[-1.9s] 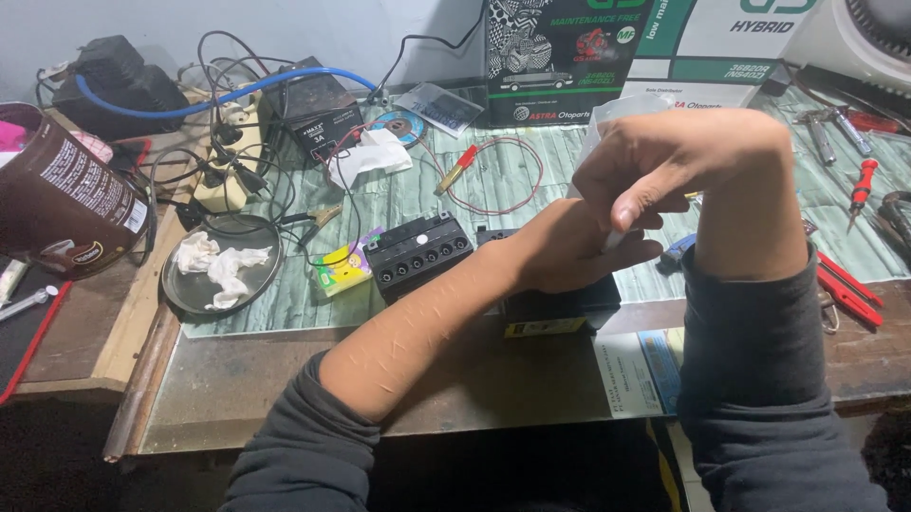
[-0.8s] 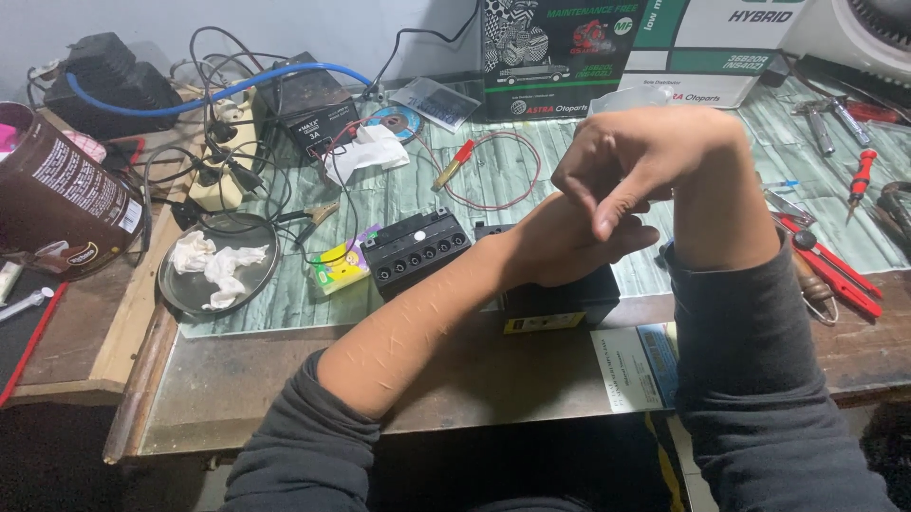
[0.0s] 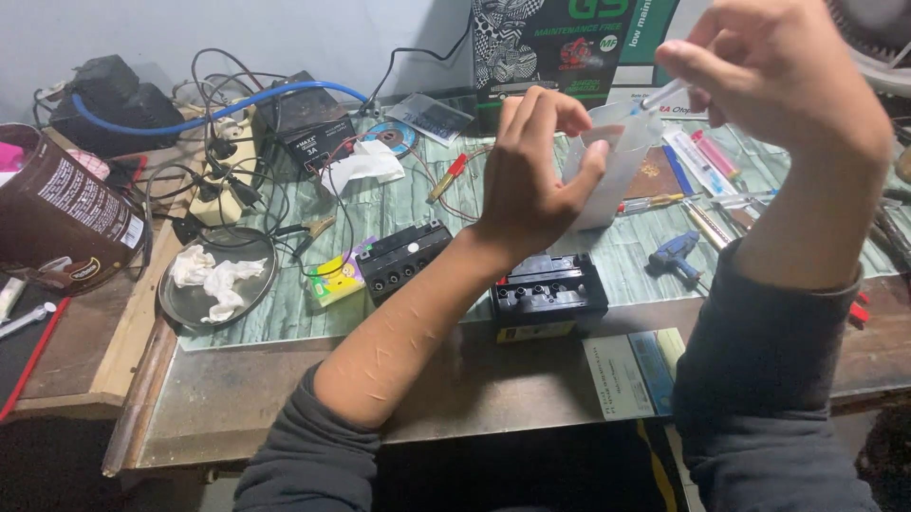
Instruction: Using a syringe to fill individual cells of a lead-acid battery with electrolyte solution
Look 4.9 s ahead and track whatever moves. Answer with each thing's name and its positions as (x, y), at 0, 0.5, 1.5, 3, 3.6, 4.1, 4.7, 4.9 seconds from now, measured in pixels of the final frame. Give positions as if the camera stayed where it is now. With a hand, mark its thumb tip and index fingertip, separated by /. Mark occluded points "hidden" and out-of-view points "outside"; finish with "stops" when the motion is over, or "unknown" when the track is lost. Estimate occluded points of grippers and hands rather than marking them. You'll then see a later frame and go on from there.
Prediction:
small clear syringe with blue tip: (666, 94) (646, 101) (613, 113) (611, 114) (612, 118) stops
left hand: (596, 144)/(581, 130) (639, 121)/(614, 124) (618, 140)/(609, 121) (619, 149)/(605, 136) (618, 153)/(606, 140) stops
right hand: (662, 54)/(686, 80) (636, 108)/(631, 129) (602, 128)/(621, 106) (612, 129)/(633, 91) (606, 123)/(636, 90) (605, 123)/(640, 91) (627, 126)/(651, 94) (627, 125)/(653, 92)

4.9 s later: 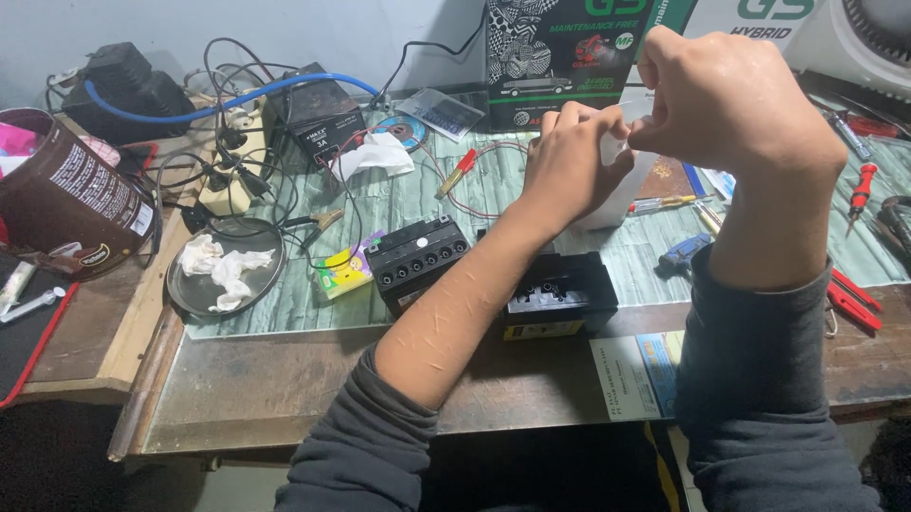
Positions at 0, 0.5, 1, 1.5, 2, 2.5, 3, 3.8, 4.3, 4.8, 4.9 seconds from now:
small clear syringe with blue tip: (628, 125) (629, 126) (639, 98) (660, 145) (645, 215) (647, 214) (636, 225) (647, 217) (640, 223) stops
left hand: (629, 153)/(622, 145) (629, 152)/(623, 146) (667, 136)/(638, 107) (654, 175)/(649, 156) (645, 239)/(624, 241) (650, 235)/(622, 236) (648, 255)/(680, 221) (673, 144)/(651, 229) (674, 168)/(643, 231) (663, 175)/(644, 229) (659, 174)/(641, 229)
right hand: (644, 127)/(672, 95) (645, 126)/(673, 92) (652, 92)/(673, 66) (669, 97)/(689, 98) (659, 168)/(666, 159) (662, 171)/(664, 166) (645, 195)/(659, 187) (668, 184)/(674, 154) (659, 208)/(658, 158) (651, 202)/(654, 163) (648, 200)/(653, 163)

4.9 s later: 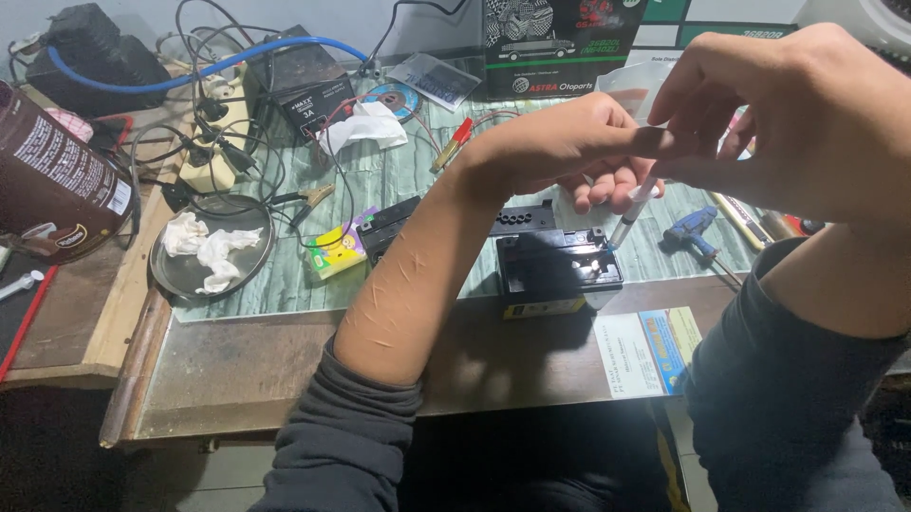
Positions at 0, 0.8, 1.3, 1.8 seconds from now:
right hand: (655, 168)/(662, 127) (656, 177)/(653, 134) (659, 169)/(659, 128) (652, 193)/(653, 137)

